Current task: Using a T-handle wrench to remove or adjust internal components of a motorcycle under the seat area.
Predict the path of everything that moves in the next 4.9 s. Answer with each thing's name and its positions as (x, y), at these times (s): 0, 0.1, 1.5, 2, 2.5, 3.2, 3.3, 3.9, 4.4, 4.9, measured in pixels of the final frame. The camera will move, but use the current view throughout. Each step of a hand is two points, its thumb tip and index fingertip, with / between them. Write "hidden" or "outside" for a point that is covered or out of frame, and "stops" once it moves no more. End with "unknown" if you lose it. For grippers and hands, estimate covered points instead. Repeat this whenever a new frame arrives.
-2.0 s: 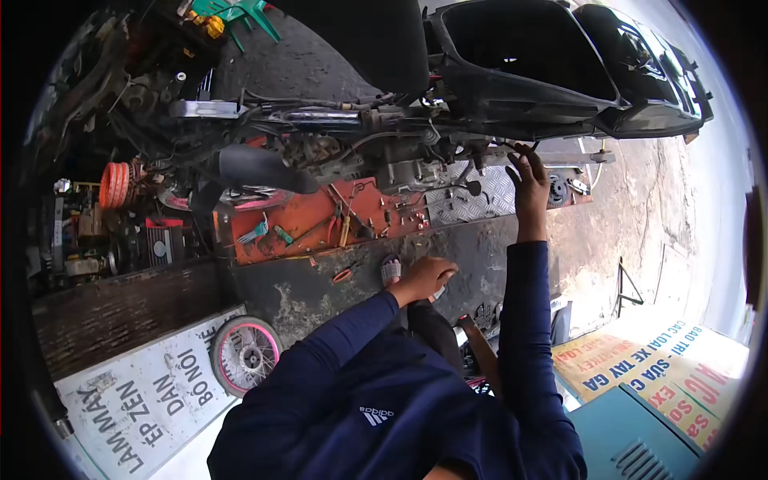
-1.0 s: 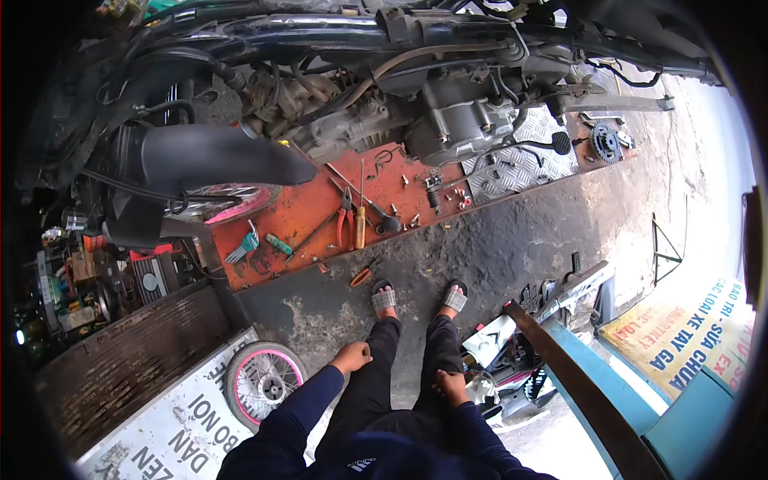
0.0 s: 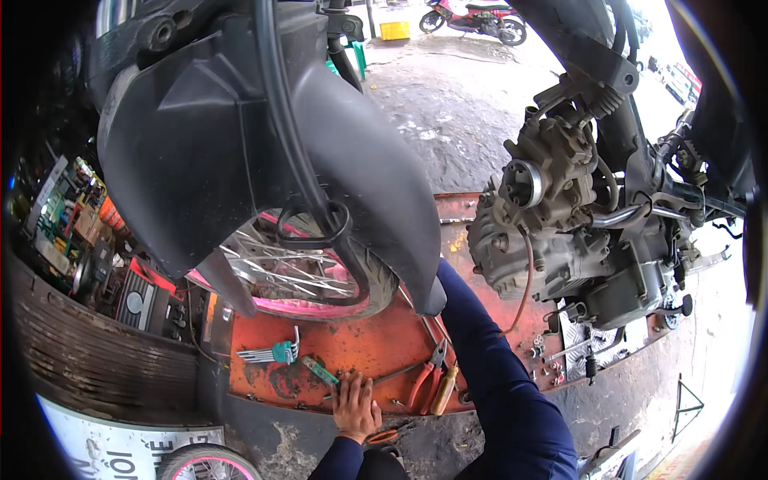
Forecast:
dark T-handle socket wrench: hidden hidden hidden hidden hidden hidden hidden hidden (465, 452) (403, 443)
dark T-handle socket wrench: (391, 376) (391, 376) (391, 376) (391, 376) (391, 376) (391, 376) (391, 376) (391, 376) (367, 381) (366, 351)
left hand: (364, 404)/(358, 383) (356, 407)/(350, 387) (680, 452)/(677, 431) unknown
right hand: (375, 240)/(372, 223) (363, 247)/(360, 231) (662, 442)/(660, 442) unknown

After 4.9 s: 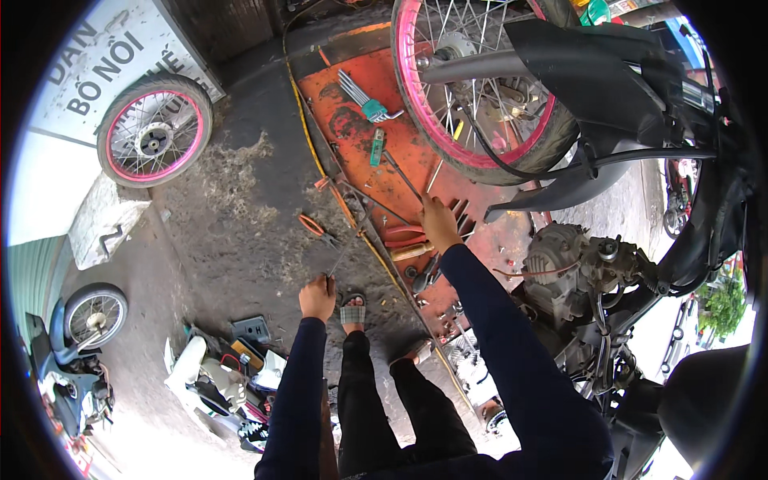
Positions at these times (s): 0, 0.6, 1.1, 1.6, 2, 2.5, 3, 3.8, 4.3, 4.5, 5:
dark T-handle socket wrench: (344, 250) (386, 190) (395, 186) (395, 186) hidden hidden hidden hidden hidden hidden hidden
dark T-handle socket wrench: (408, 181) (435, 236) (380, 384) outside hidden (689, 437) (690, 423) hidden hidden (696, 428) (695, 429)
left hand: (333, 275)/(327, 284) (358, 220)/(353, 214) (377, 377)/(379, 358) (541, 476)/(565, 472) (640, 464)/(646, 461) (650, 419)/(651, 415) (649, 413)/(653, 405) unknown
right hand: (424, 209)/(426, 202) (438, 228)/(440, 219) (407, 362)/(398, 349) outside/(553, 472) unknown

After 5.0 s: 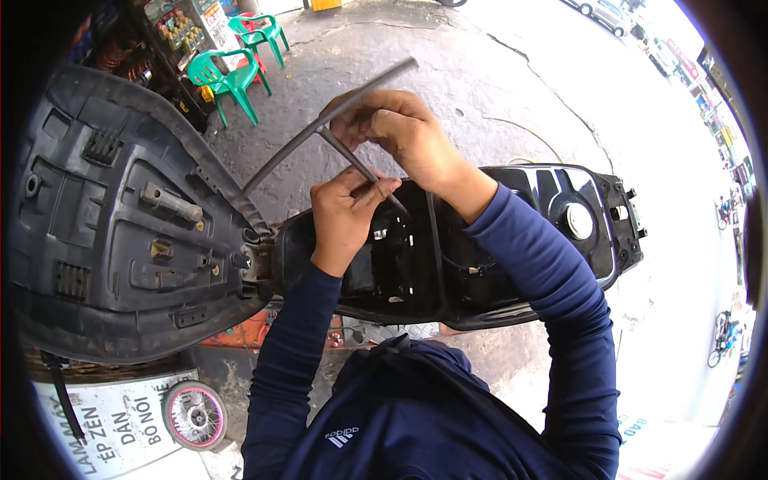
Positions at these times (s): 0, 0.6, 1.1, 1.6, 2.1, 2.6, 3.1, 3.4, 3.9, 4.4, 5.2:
dark T-handle socket wrench: (360, 166) (373, 180) (374, 175) (377, 174) (375, 168) (365, 174) (395, 157) (385, 229) (378, 247) (367, 275) (366, 275)
left hand: (384, 179)/(383, 175) (389, 183)/(380, 176) (395, 185)/(388, 182) (395, 184)/(385, 177) (398, 184)/(389, 177) (404, 197)/(391, 194) (404, 223)/(406, 211) (413, 209)/(416, 208) (426, 212)/(433, 206) (312, 258)/(293, 227) (360, 272)/(315, 255)
right hand: (355, 105)/(329, 126) (344, 158)/(343, 141) (349, 159)/(341, 138) (352, 156)/(345, 137) (355, 150)/(351, 132) (348, 163)/(341, 153) (371, 125)/(373, 132) (363, 203)/(364, 196) (360, 240)/(371, 220) (359, 276)/(349, 257) (359, 286)/(341, 259)

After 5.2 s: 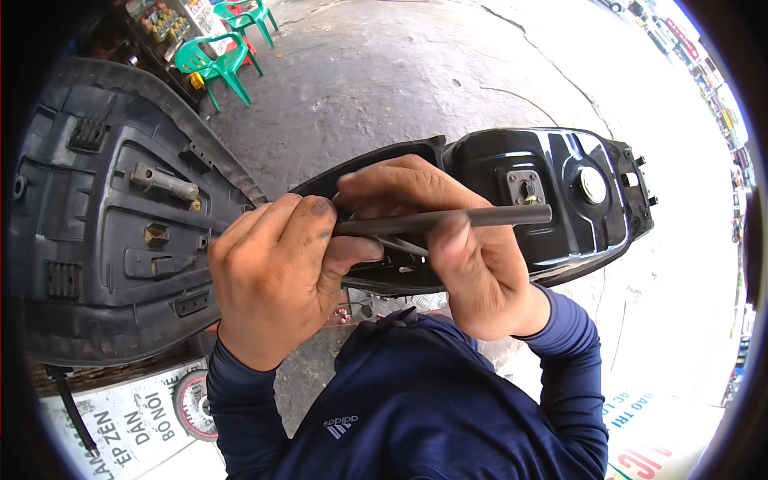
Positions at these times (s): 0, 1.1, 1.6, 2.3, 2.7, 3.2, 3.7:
dark T-handle socket wrench: (386, 239) (394, 220) (390, 213) (396, 207) (385, 215) (379, 193) (378, 190)
left hand: (376, 237)/(325, 220) (409, 247)/(420, 226) (418, 231)/(419, 221) (424, 238)/(425, 223) (420, 232)/(422, 227) (425, 227)/(421, 213) (419, 225)/(416, 221)
right hand: (384, 249)/(358, 221) (346, 257)/(315, 177) (381, 177)/(349, 171) (394, 169)/(364, 181) (357, 131)/(358, 182) (352, 147)/(355, 167) (351, 169)/(348, 143)

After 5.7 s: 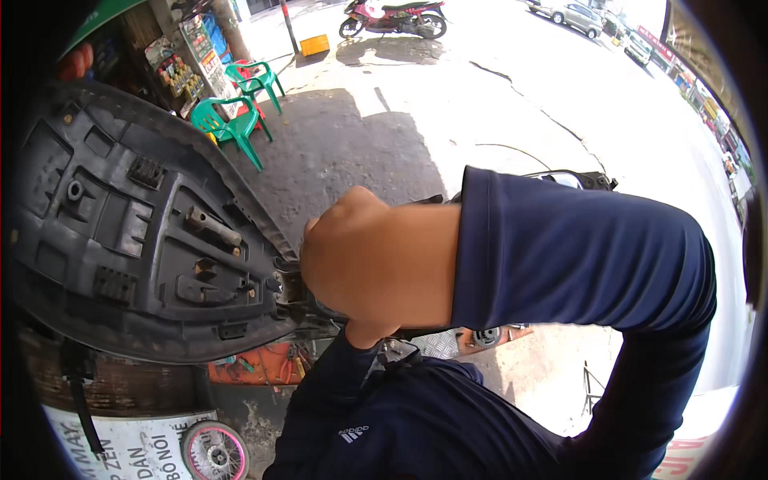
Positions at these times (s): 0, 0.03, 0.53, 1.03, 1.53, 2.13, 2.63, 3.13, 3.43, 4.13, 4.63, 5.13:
dark T-handle socket wrench: (415, 242) (415, 242) (383, 291) (362, 244) (372, 244) (366, 274) (390, 264) (386, 250) (394, 260) (401, 241) (394, 254) (430, 180)
left hand: (415, 272)/(423, 266) (413, 271)/(421, 265) (419, 267)/(425, 271) (388, 237)/(394, 256) (401, 265)/(414, 268) (379, 264)/(387, 270) (440, 279)/(433, 264) (434, 282)/(423, 258) (426, 271)/(423, 270) (435, 271)/(425, 259) (433, 273)/(420, 271) (457, 301)/(437, 295)
right hand: (336, 278)/(357, 269) (334, 282)/(351, 271) (337, 235)/(342, 244) (358, 231)/(345, 233) (324, 311)/(313, 295) (352, 265)/(323, 251) (355, 227)/(362, 263) (380, 254)/(374, 250) (381, 263)/(379, 250) (393, 242)/(378, 236) (389, 245)/(371, 231) (426, 125)/(411, 128)

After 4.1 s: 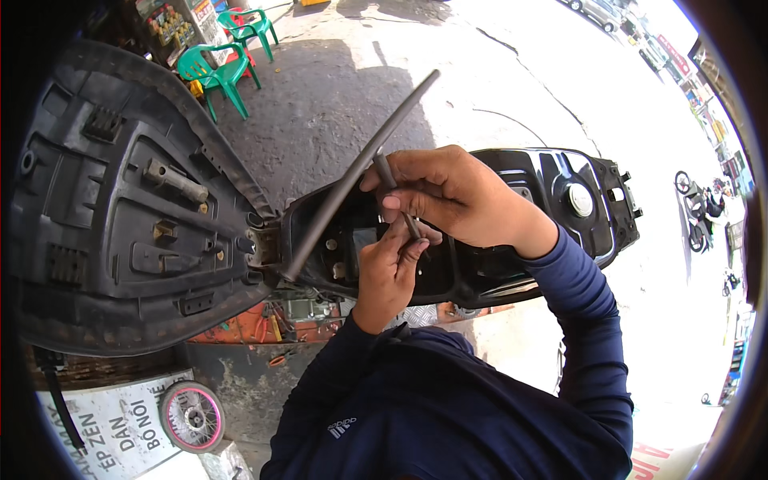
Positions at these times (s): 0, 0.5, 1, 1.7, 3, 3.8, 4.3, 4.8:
dark T-handle socket wrench: (400, 204) (389, 218) (448, 137) (329, 176) (306, 174) (317, 170) (334, 163) (320, 182)
left hand: (434, 242)/(424, 227) (430, 243)/(415, 239) (452, 278)/(431, 268) (469, 300)/(458, 265) (485, 293)/(475, 236) (463, 285)/(458, 267) (400, 273)/(389, 284) (302, 137)/(280, 124)
right hand: (392, 206)/(373, 196) (388, 209)/(366, 189) (452, 70)/(434, 70) (313, 139)/(326, 161) (312, 117)/(298, 131) (287, 131)/(297, 114) (315, 148)/(332, 146) (316, 166)/(326, 151)

